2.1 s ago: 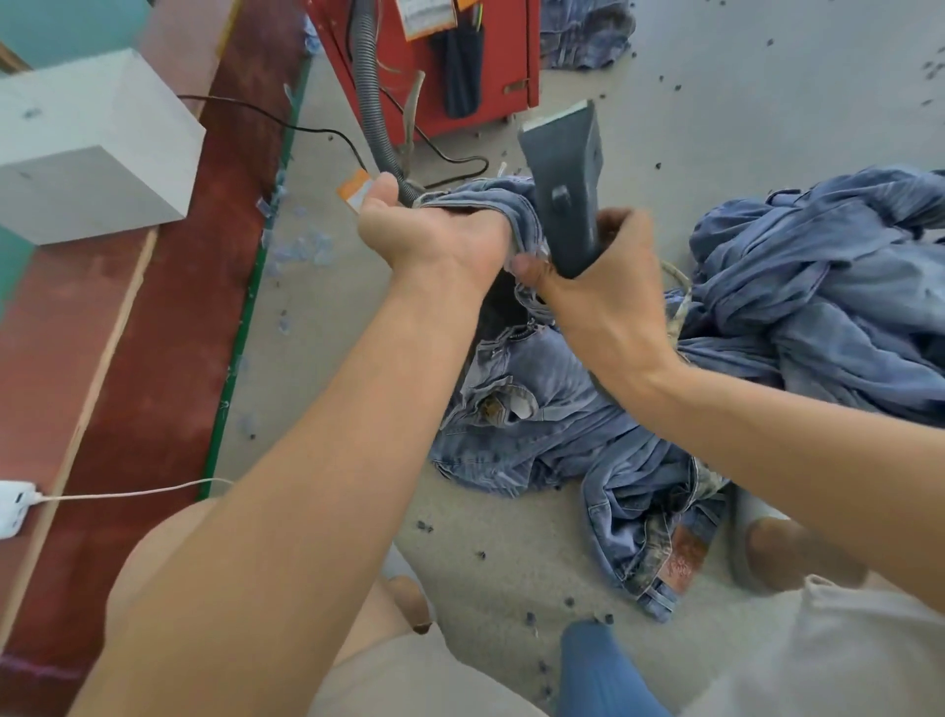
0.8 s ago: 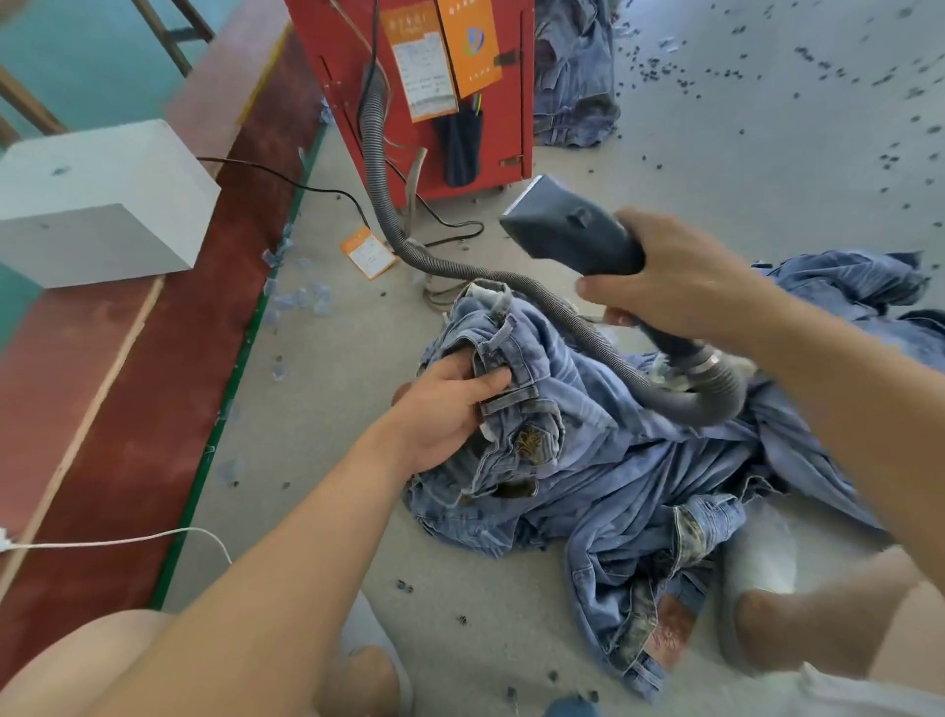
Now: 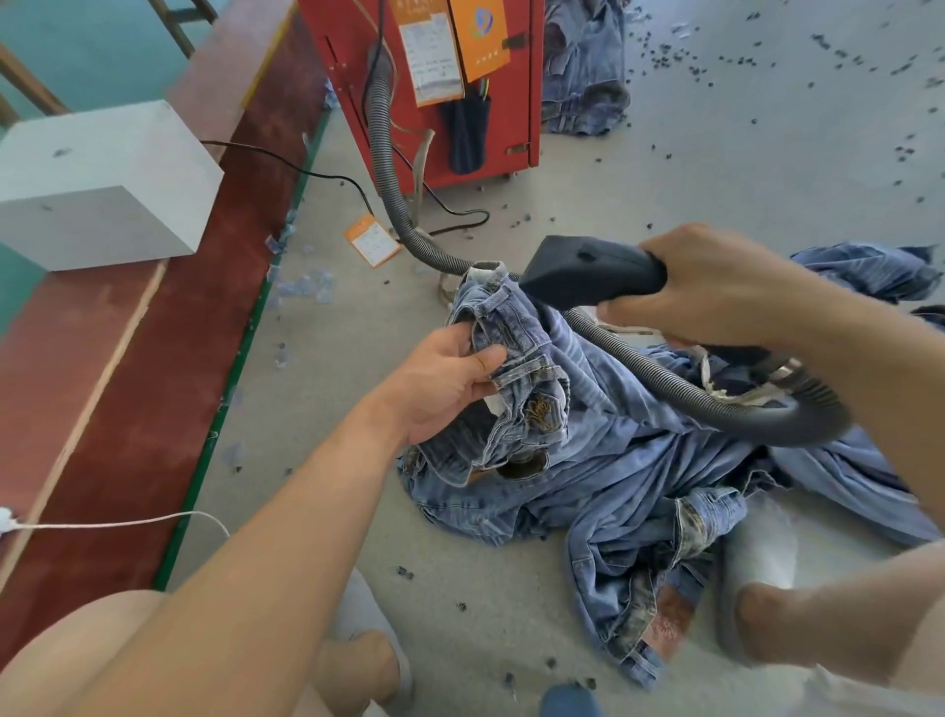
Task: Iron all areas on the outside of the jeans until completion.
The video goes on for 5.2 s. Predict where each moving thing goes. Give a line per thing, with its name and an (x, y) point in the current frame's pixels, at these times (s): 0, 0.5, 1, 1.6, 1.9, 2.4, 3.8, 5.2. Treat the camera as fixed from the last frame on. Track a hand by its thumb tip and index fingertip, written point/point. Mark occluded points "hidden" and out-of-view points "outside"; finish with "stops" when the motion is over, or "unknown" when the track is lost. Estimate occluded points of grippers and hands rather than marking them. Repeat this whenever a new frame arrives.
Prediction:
dark handheld nozzle with grey hose: (602, 272) (617, 245) (557, 327) (583, 253) (560, 273) (605, 212) (627, 334) (584, 263)
blue jeans with brown leather patch: (554, 396) (552, 401) (549, 411) (551, 423) (554, 447) (561, 445) (557, 448) (560, 428)
left hand: (499, 355)/(517, 339) (480, 333)/(501, 336) (483, 323)/(496, 331) (486, 449)/(497, 441) (437, 412)/(462, 467) (419, 513)/(444, 492) (461, 424)/(466, 425) (437, 420)/(419, 422)
right hand: (604, 308)/(633, 310) (609, 280)/(630, 286) (571, 358)/(589, 358) (598, 281)/(584, 205) (582, 282)/(552, 221) (618, 241)/(605, 171) (652, 351)/(630, 312) (570, 312)/(584, 297)

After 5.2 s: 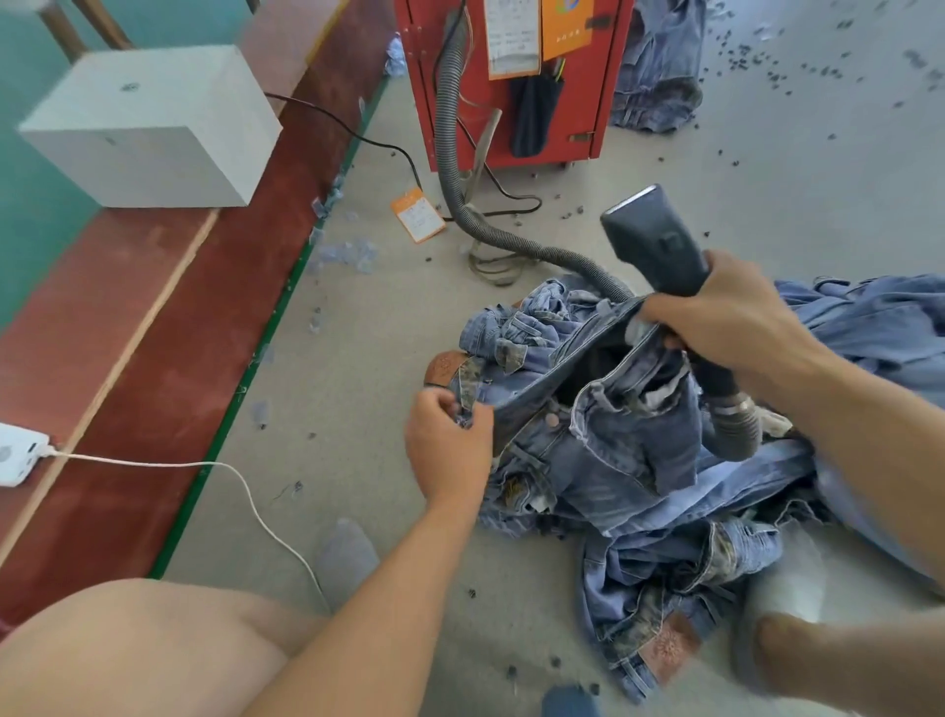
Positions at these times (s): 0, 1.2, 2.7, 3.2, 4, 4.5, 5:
dark handheld nozzle with grey hose: (667, 259) (729, 288) (742, 263) (669, 182) (649, 288) (653, 260) (691, 267)
blue jeans with brown leather patch: (613, 429) (648, 407) (738, 384) (668, 423) (645, 313) (726, 546) (726, 546)
blue jeans with camouflage pocket flaps: (539, 318) (539, 318) (539, 318) (539, 318) (539, 318) (596, 312) (626, 343)
left hand: (481, 404)/(462, 403) (514, 370)/(546, 372) (561, 325)/(586, 337) (535, 459)/(533, 454) (485, 328)/(472, 334) (527, 338)/(541, 344) (552, 411)/(548, 396)
right hand: (644, 309)/(660, 295) (708, 348)/(721, 332) (707, 320)/(703, 321) (697, 223)/(694, 172) (674, 301)/(671, 273) (663, 277)/(671, 255) (713, 273)/(701, 255)

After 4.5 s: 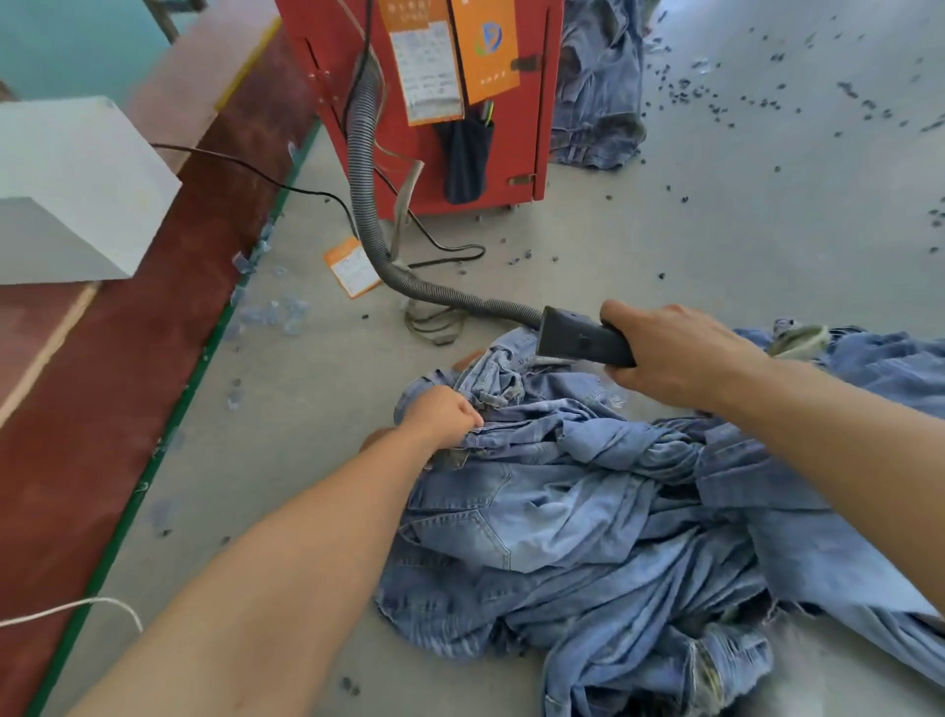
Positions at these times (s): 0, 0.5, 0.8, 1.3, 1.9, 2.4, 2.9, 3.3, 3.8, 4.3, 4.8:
dark handheld nozzle with grey hose: (594, 340) (636, 359) (635, 445) (606, 492) (702, 430) (647, 408) (636, 417) (641, 426) (645, 450) (673, 520) (665, 517)
blue jeans with camouflage pocket flaps: (532, 407) (557, 451) (541, 612) (523, 562) (528, 595) (531, 602) (541, 658) (512, 588) (503, 558) (495, 563) (504, 573)
left hand: (466, 417)/(482, 424) (495, 514)/(488, 497) (514, 674)/(486, 695) (451, 542)/(436, 551) (345, 513)/(377, 514) (458, 601)/(415, 620) (488, 608)/(482, 647) (494, 605)/(423, 582) (412, 503)/(428, 481) (444, 508)/(463, 509) (462, 532)/(485, 517)
right hand: (608, 359)/(614, 336) (662, 368)/(646, 345) (665, 458)/(650, 435) (607, 536)/(588, 457) (703, 500)/(688, 411) (651, 467)/(648, 398) (639, 467)/(638, 407) (639, 474)/(640, 415) (652, 495)/(639, 437) (709, 540)/(670, 510) (712, 498)/(669, 485)

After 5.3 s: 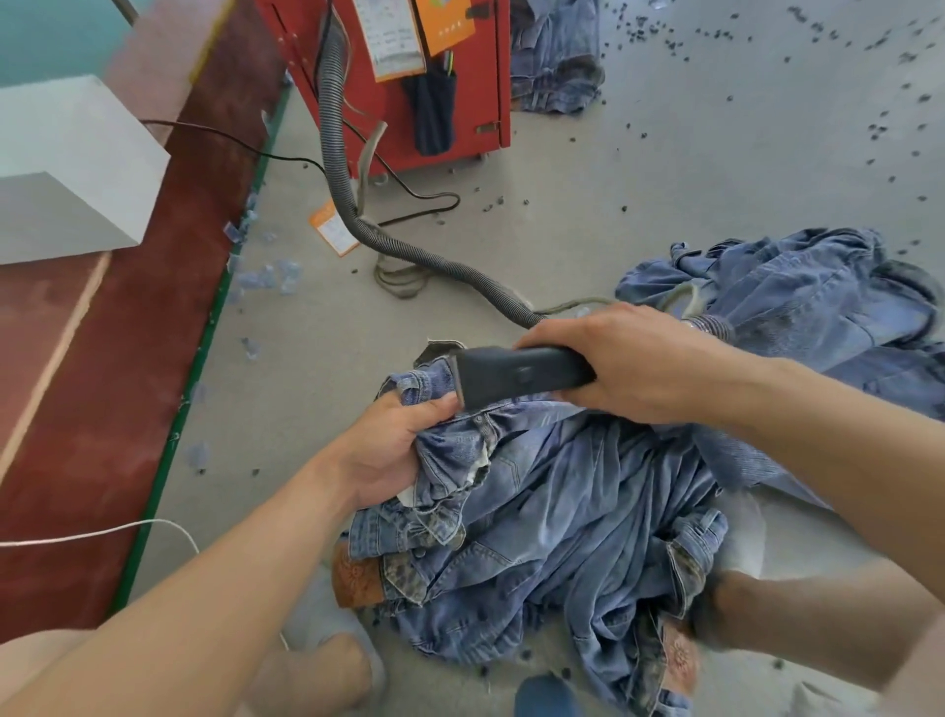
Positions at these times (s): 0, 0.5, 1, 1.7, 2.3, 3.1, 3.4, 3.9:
dark handheld nozzle with grey hose: (532, 371) (523, 373) (510, 330) (529, 323) (513, 359) (529, 391) (546, 348) (560, 328)
blue jeans with camouflage pocket flaps: (472, 432) (460, 424) (456, 415) (474, 458) (486, 453) (459, 452) (461, 446) (479, 448)
left hand: (458, 399)/(482, 389) (399, 346)/(478, 373) (369, 358)/(433, 363) (410, 506)/(440, 473) (448, 446)/(445, 449) (435, 403)/(468, 402) (438, 403)/(469, 397) (467, 428)/(479, 405)
right hand: (547, 385)/(512, 353) (542, 387)/(507, 359) (531, 356)/(501, 326) (539, 351)/(556, 328) (530, 381)/(532, 353) (528, 421)/(545, 395) (544, 377)/(559, 362) (550, 354)/(569, 345)

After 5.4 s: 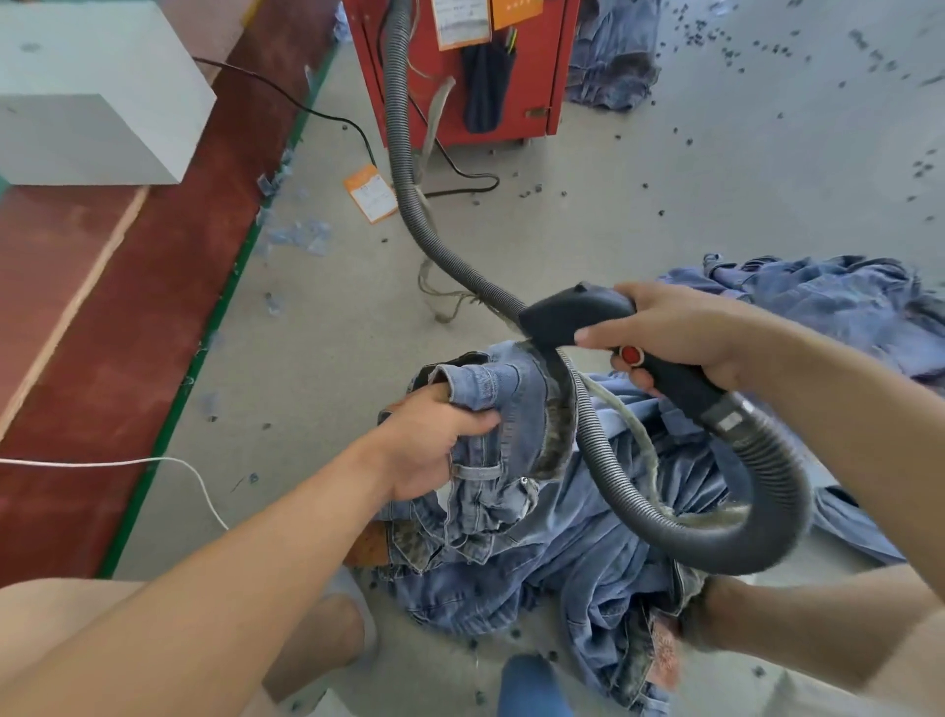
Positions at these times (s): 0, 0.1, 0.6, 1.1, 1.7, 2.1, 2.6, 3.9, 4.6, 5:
dark handheld nozzle with grey hose: (591, 315) (604, 295) (575, 315) (580, 333) (552, 399) (566, 366) (587, 365) (562, 348) (554, 351) (545, 391)
blue jeans with camouflage pocket flaps: (509, 436) (505, 431) (496, 413) (495, 405) (485, 385) (485, 378) (476, 372) (503, 439) (494, 444) (487, 446)
left hand: (498, 420)/(524, 400) (487, 397)/(518, 386) (427, 325)/(505, 346) (436, 301)/(507, 329) (468, 290)/(517, 331) (435, 281)/(502, 316) (457, 313)/(490, 318) (470, 472)/(455, 470) (459, 403)/(467, 382) (454, 399)/(469, 383)
right hand: (579, 342)/(585, 332) (593, 318)/(597, 307) (569, 345)/(579, 328) (585, 369)/(597, 331) (569, 423)/(566, 389) (582, 388)/(577, 357) (606, 388)/(595, 357) (572, 373)/(579, 348) (540, 378)/(569, 371) (539, 412)/(561, 399)

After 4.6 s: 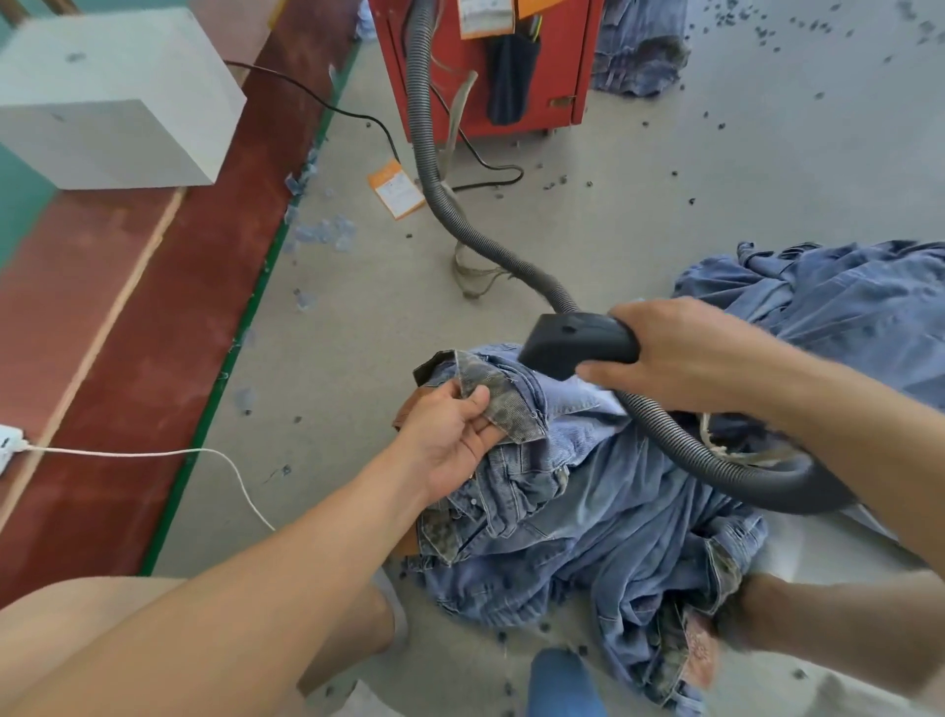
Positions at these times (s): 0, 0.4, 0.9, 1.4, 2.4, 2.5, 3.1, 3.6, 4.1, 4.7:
dark handheld nozzle with grey hose: (588, 342) (579, 382) (581, 356) (576, 341) (597, 329) (608, 343) (612, 369) (603, 374) (594, 371) (605, 331)
left hand: (489, 395)/(497, 374) (484, 392)/(499, 376) (495, 403)/(506, 378) (509, 415)/(526, 390) (515, 463)/(540, 399) (511, 464)/(539, 401) (512, 467)/(551, 413) (519, 472)/(558, 419) (512, 469)/(549, 411) (504, 443)/(523, 395)
right hand: (574, 368)/(604, 361) (572, 403)/(595, 390) (573, 383)/(595, 373) (569, 367)/(588, 362) (591, 352)/(611, 354) (607, 368)/(621, 366) (614, 393)/(633, 394) (603, 397)/(624, 399) (592, 399)/(618, 404) (598, 357)/(619, 352)

